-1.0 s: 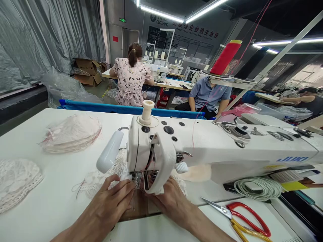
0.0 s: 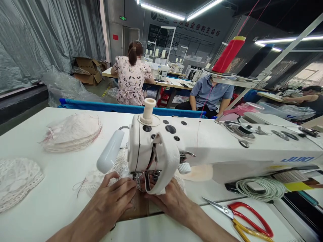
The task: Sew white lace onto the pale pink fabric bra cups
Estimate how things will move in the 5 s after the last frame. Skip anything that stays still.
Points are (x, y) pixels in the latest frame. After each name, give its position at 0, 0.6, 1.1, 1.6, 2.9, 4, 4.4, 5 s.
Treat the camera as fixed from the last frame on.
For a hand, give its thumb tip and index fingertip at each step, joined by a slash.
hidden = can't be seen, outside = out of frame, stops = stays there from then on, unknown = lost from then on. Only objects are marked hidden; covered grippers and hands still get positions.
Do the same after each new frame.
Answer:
white lace bra cup piece with sheer lining: (122, 168) (123, 168) (122, 168) (123, 168) (122, 169) (122, 180) (122, 176) (118, 169)
right hand: (146, 192)/(147, 192) (148, 188)/(149, 191) (149, 186)/(148, 189) (147, 188)/(149, 192) (143, 193)/(145, 187) (140, 209)/(138, 196) (138, 210)/(137, 197) (141, 207)/(137, 196)

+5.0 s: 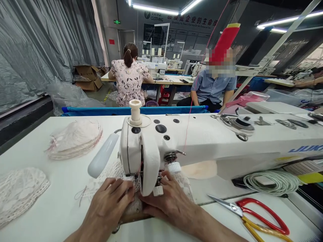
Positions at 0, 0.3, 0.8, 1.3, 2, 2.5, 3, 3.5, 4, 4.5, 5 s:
right hand: (143, 208)/(139, 198) (143, 206)/(139, 197) (141, 205)/(138, 195) (141, 204)/(139, 196) (141, 204)/(140, 196) (142, 204)/(143, 196) (150, 186)/(151, 194) (149, 187)/(152, 193) (150, 186)/(151, 191) (149, 189)/(151, 192) (147, 188)/(149, 190)

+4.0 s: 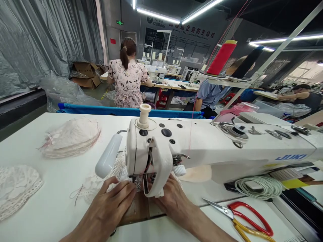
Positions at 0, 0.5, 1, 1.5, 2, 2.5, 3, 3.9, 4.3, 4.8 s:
white lace bra cup piece with sheer lining: (121, 171) (121, 171) (121, 172) (121, 172) (121, 171) (122, 172) (123, 169) (154, 183) (158, 230) (176, 197)
right hand: (148, 188)/(149, 193) (147, 191)/(149, 194) (146, 190)/(147, 192) (145, 190)/(147, 194) (141, 202)/(137, 193) (140, 210)/(136, 194) (139, 207)/(135, 191) (148, 210)/(158, 207) (152, 199)/(149, 192) (137, 214)/(142, 205)

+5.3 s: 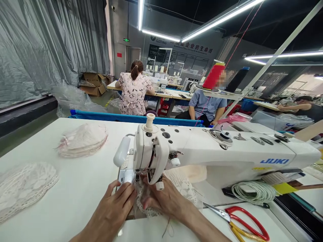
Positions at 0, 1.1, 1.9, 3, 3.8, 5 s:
left hand: (135, 198)/(140, 192) (132, 199)/(139, 200) (132, 204)/(144, 195) (135, 208)/(141, 205) (132, 208)/(143, 200) (129, 195)/(143, 185)
right hand: (139, 203)/(144, 187) (141, 216)/(149, 208) (146, 203)/(145, 205) (145, 211)/(145, 217) (139, 219)/(144, 218) (135, 230)/(141, 187)

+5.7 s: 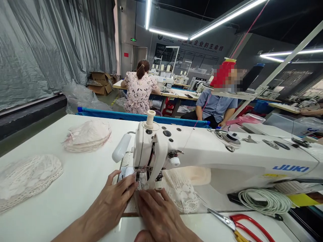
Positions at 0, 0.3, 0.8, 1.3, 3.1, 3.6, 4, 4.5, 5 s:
white lace bra cup piece with sheer lining: (173, 188) (174, 187) (177, 186) (161, 195) outside hidden hidden hidden hidden
left hand: (129, 193)/(142, 183) (127, 193)/(141, 185) (125, 191)/(138, 180) (127, 217)/(138, 187) outside unknown
right hand: outside/(136, 201) outside/(137, 202) (134, 213)/(141, 184) (151, 214)/(153, 219) outside unknown

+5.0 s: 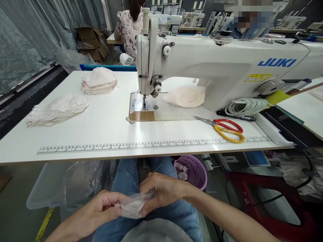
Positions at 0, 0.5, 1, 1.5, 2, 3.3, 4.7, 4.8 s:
white lace bra cup piece with sheer lining: (134, 205) (137, 208) (137, 213) (141, 214) (133, 210) (125, 207) (131, 205) (131, 205)
left hand: (128, 207)/(137, 205) (135, 208)/(130, 216) (128, 210)/(125, 221) (135, 216)/(136, 220) (121, 207)/(117, 219) (111, 206)/(115, 213) (127, 203)/(128, 207) (127, 204)/(129, 205)
right hand: (141, 221)/(147, 205) (150, 215)/(150, 211) (145, 215)/(144, 213) (156, 211)/(151, 212) (156, 199)/(152, 202) (151, 174)/(145, 198) (139, 212)/(142, 209) (139, 210)/(143, 208)

